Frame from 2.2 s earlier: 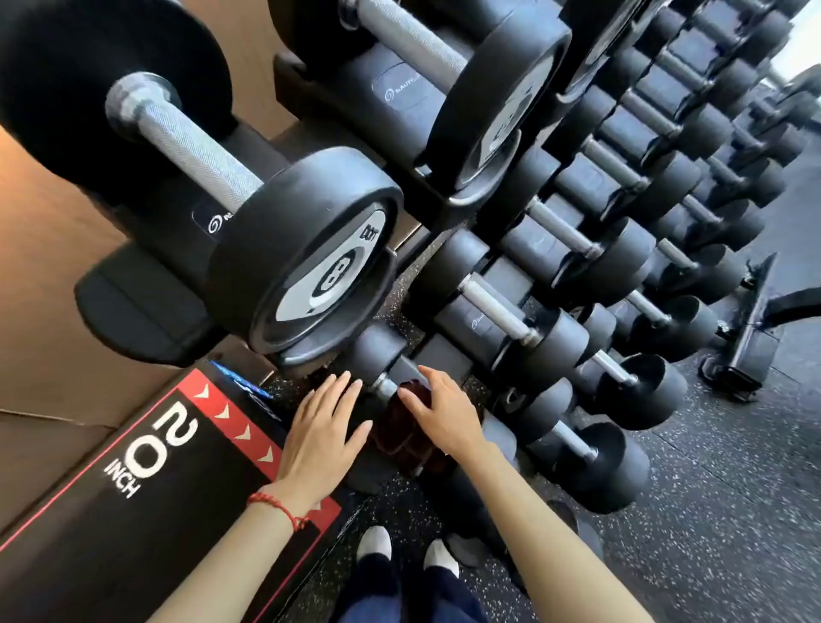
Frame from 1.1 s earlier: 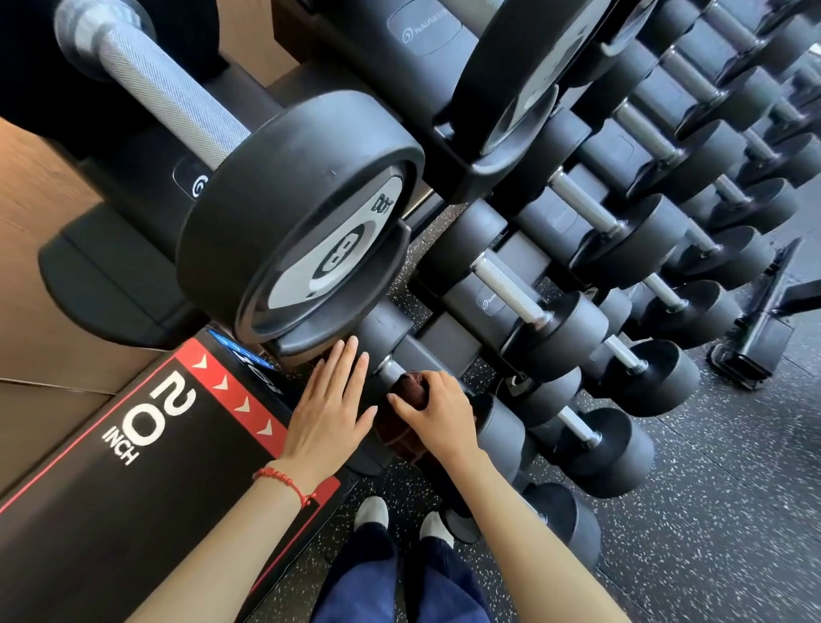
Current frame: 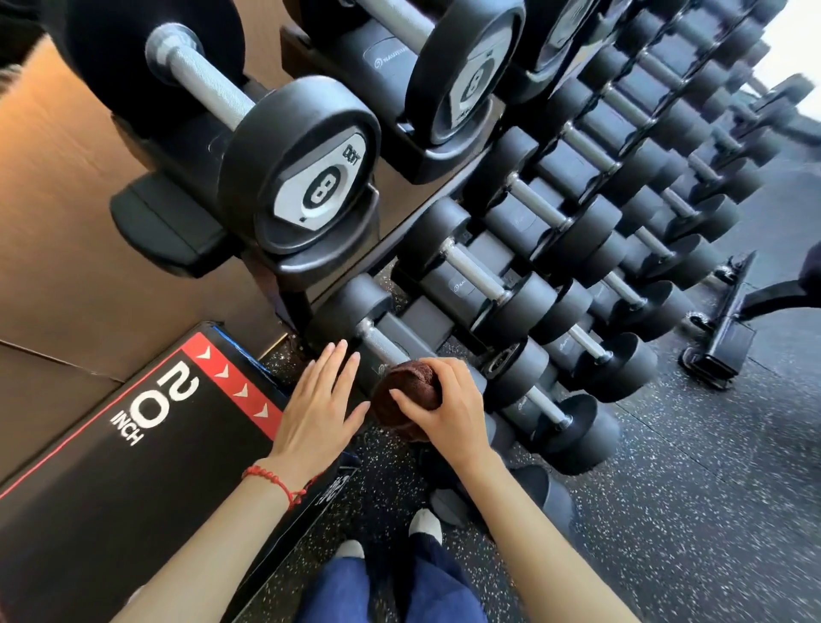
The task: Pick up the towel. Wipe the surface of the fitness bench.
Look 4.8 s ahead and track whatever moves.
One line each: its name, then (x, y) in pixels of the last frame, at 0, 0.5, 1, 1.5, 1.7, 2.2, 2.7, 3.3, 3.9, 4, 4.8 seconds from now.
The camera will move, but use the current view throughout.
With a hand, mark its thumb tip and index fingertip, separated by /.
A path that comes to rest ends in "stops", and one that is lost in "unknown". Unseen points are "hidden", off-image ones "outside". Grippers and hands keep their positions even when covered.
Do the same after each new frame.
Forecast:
brown towel: (407, 396) (408, 539) outside outside outside outside outside outside outside outside outside
left hand: (360, 406)/(350, 354) (359, 497)/(362, 445) outside/(389, 609) outside outside outside outside outside outside outside outside
right hand: (394, 390)/(418, 366) (405, 507)/(439, 490) outside outside outside outside outside outside outside outside outside

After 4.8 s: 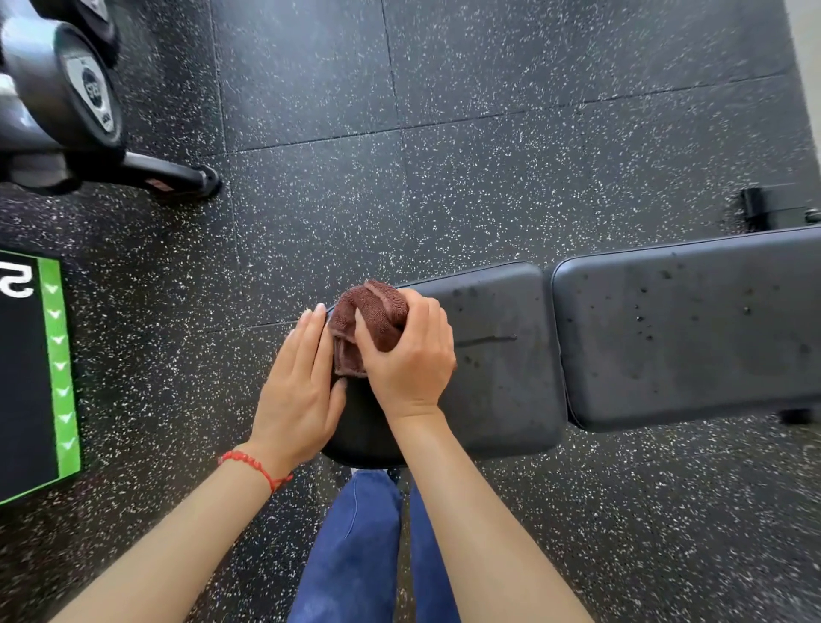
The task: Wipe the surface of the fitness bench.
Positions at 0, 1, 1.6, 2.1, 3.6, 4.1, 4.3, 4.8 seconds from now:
brown towel: (369, 324) (480, 292) (432, 332) (508, 319) (521, 386) (520, 398) (524, 364) (556, 274)
left hand: (341, 367)/(326, 318) (357, 377)/(342, 319) (359, 376)/(341, 319) (356, 377)/(341, 319) (355, 378)/(339, 321) (448, 403)/(423, 356) (444, 400)/(419, 354) (443, 397)/(420, 352)
right hand: (363, 304)/(397, 295) (473, 275)/(510, 266) (433, 317)/(468, 307) (508, 312)/(531, 297) (521, 379)/(543, 373) (524, 388)/(536, 370) (533, 347)/(543, 332) (557, 261)/(580, 244)

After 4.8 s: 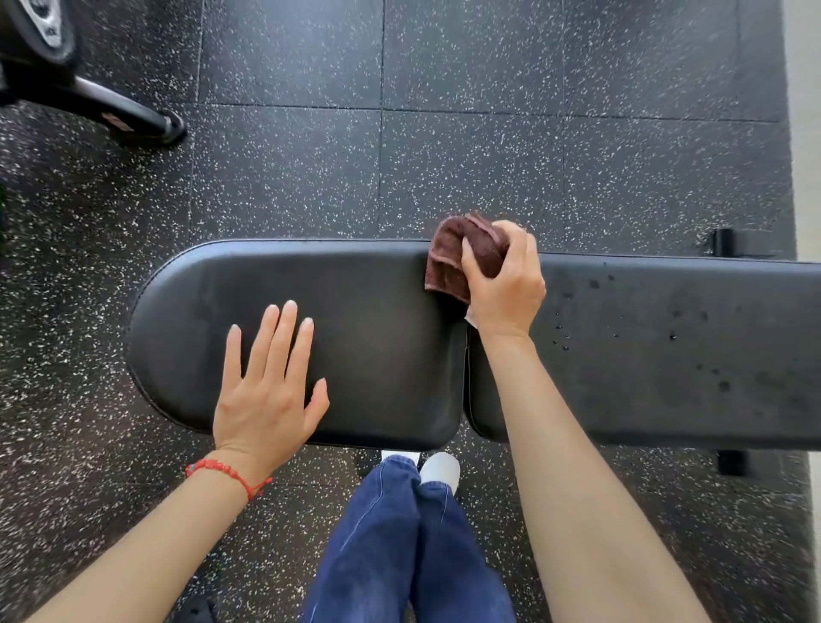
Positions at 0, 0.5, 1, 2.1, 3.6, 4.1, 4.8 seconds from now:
brown towel: (464, 257) (509, 292) (510, 328) (518, 332) (625, 394) (626, 259) (683, 394)
left hand: (313, 370)/(297, 316) (432, 350)/(430, 304) (443, 340)/(433, 298) (444, 339)/(434, 299) (541, 344)/(523, 302) (542, 345)/(525, 303) (627, 356)/(607, 318)
right hand: (465, 243)/(494, 228) (499, 298)/(527, 271) (498, 336)/(525, 314) (511, 334)/(536, 314) (615, 396)/(641, 376) (627, 251)/(654, 235) (676, 391)/(705, 374)

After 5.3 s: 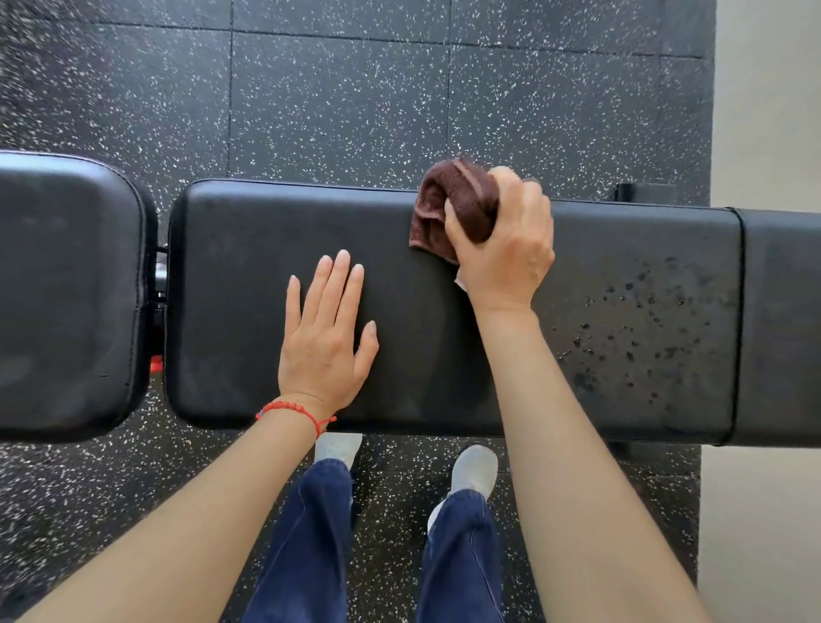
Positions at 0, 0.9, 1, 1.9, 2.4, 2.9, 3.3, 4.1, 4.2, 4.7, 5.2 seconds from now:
brown towel: (454, 208) (541, 303) (554, 251) (610, 311) (641, 291) (664, 376) (688, 246) (789, 396) (783, 402) (785, 295) (800, 365)
left hand: (366, 316)/(355, 267) (450, 325)/(441, 276) (452, 325)/(441, 275) (452, 325)/(441, 272) (480, 325)/(455, 279) (575, 328)/(558, 276) (576, 325)/(556, 274) (588, 326)/(560, 278) (612, 330)/(586, 283) (670, 334)/(655, 286) (669, 334)/(654, 285)
right hand: (455, 199)/(492, 176) (548, 292)/(583, 277) (562, 236)/(598, 219) (616, 302)/(645, 284) (644, 285)/(672, 268) (660, 374)/(696, 353) (700, 231)/(721, 220) (777, 405)/outside (771, 406)/(812, 381) (803, 274)/(809, 275) (814, 355)/(816, 351)

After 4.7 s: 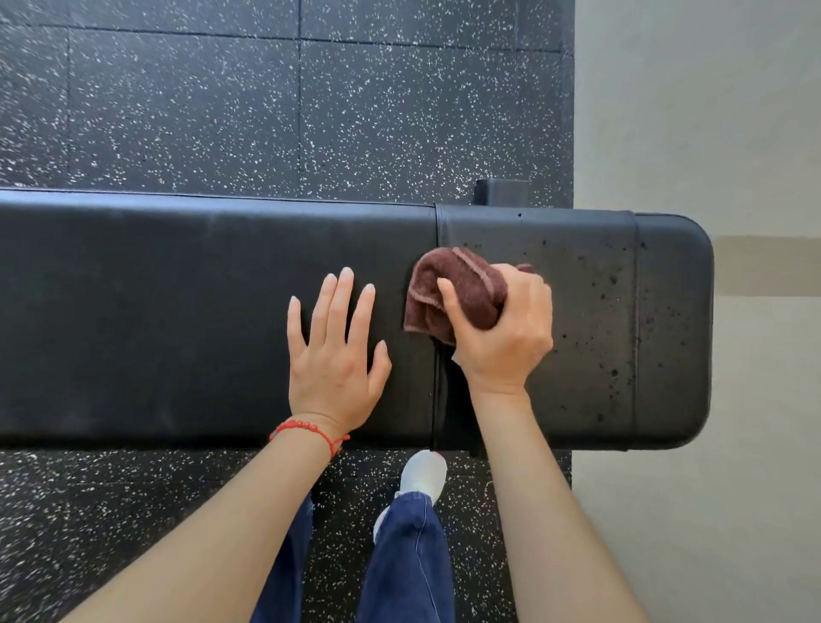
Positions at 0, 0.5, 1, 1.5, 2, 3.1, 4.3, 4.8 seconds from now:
brown towel: (454, 293) (472, 365) (496, 341) (530, 273) (572, 398) (646, 371) (518, 452) (516, 473)
left hand: (376, 335)/(363, 285) (375, 336)/(362, 284) (376, 334)/(363, 285) (468, 323)/(452, 274) (477, 324)/(460, 275) (478, 327)/(463, 279) (401, 407)/(392, 364) (398, 412)/(392, 370)
right hand: (453, 270)/(488, 271) (472, 355)/(499, 351) (499, 321)/(523, 319) (536, 252)/(565, 248) (577, 381)/(598, 376) (652, 356)/(684, 353) (528, 455)/(550, 433) (529, 477)/(557, 468)

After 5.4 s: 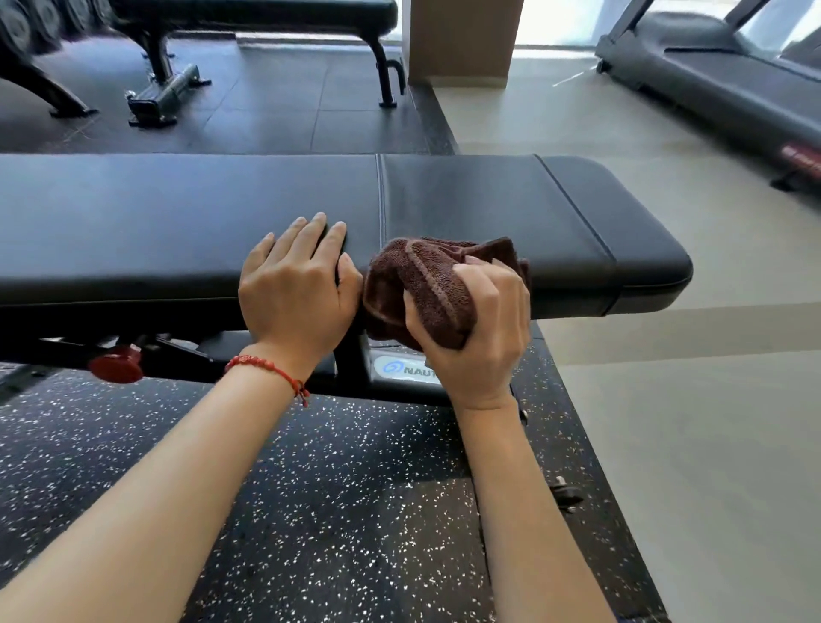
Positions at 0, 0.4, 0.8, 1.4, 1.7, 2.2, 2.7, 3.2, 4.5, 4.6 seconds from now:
brown towel: (430, 292) (588, 298) (519, 295) (362, 302) (239, 302) (207, 301) (154, 304) (150, 300) outside outside
left hand: (337, 251)/(336, 228) (338, 252)/(334, 228) (337, 253)/(332, 232) (135, 256)/(150, 237) (56, 263)/(57, 237) (58, 264)/(69, 242) (53, 264)/(67, 242) outside/(4, 246) outside outside
right hand: (414, 284)/(457, 267) (592, 283)/(629, 277) (515, 275)/(545, 272) (345, 282)/(384, 274) (222, 280)/(259, 271) (201, 276)/(237, 275) (130, 284)/(180, 275) (127, 286)/(173, 275) outside outside

